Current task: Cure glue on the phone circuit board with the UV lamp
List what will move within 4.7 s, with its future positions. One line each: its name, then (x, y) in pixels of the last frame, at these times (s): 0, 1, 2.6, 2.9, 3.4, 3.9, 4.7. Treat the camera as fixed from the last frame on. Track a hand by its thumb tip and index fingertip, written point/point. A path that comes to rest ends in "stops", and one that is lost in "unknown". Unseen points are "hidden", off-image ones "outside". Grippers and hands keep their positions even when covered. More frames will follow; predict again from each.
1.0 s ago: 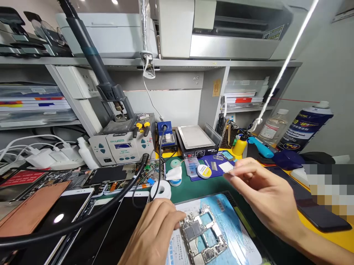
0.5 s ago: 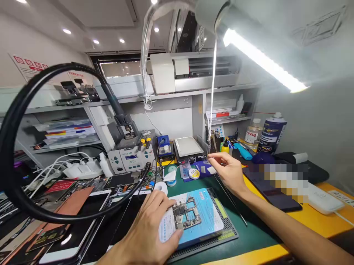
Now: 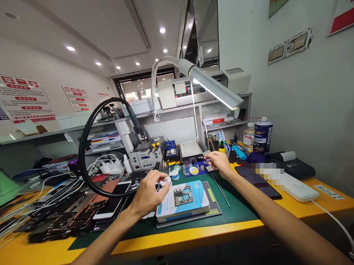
small metal shield cover: hidden (194, 164) (168, 174) (170, 176) (174, 181) (175, 179) (178, 181)
long metal tweezers: (221, 191) (221, 191) (221, 191) (221, 190) (197, 158) (195, 163) (195, 166)
left hand: (171, 181)/(167, 176) (190, 168)/(189, 161) (166, 171)/(168, 179) (167, 173)/(170, 181) (172, 179)/(173, 184) (173, 176)/(174, 182) (176, 176)/(179, 180)
right hand: (203, 152)/(203, 151) (193, 163)/(192, 164) (219, 188)/(214, 182) (219, 189)/(218, 186) (187, 159)/(190, 163) (185, 167)/(194, 177) (185, 172)/(190, 175)

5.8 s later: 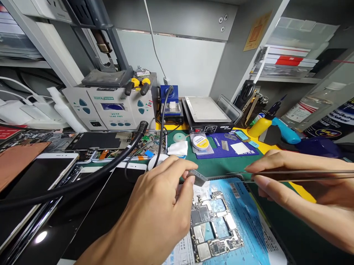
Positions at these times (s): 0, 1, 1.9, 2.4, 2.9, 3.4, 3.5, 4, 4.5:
left hand: (191, 174)/(198, 174) (187, 174)/(195, 176) (184, 175)/(193, 179) (185, 177)/(192, 181) (183, 177)/(190, 183) (184, 177)/(190, 183) (183, 177)/(189, 184) (183, 177)/(191, 183) (184, 177)/(193, 181)

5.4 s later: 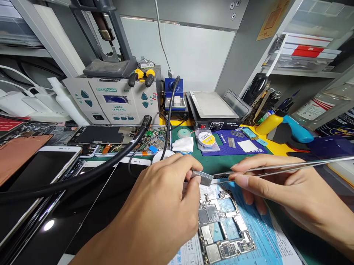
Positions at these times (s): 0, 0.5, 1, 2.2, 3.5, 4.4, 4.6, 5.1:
long metal tweezers: (283, 169) (283, 167) (282, 167) (281, 166) (279, 166) stops

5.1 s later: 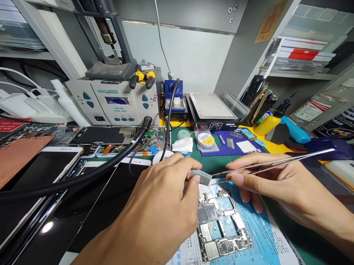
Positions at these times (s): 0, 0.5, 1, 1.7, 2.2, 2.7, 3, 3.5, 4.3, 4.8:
long metal tweezers: (272, 165) (271, 165) (270, 164) (267, 162) (265, 158) (266, 159) (267, 160) (266, 162) stops
left hand: (192, 173)/(203, 173) (192, 173)/(202, 173) (192, 174)/(202, 175) (192, 173)/(202, 171) (198, 173)/(200, 174) (198, 174)/(196, 172) (199, 176)/(198, 174) (198, 179)/(200, 181) stops
right hand: (230, 181)/(226, 171) (230, 183)/(225, 172) (230, 182)/(226, 172) (230, 177)/(227, 169) (238, 172)/(229, 166) (239, 169)/(232, 165) (239, 173)/(230, 167) (233, 174)/(226, 168) (230, 175)/(224, 169) (229, 176)/(224, 169)

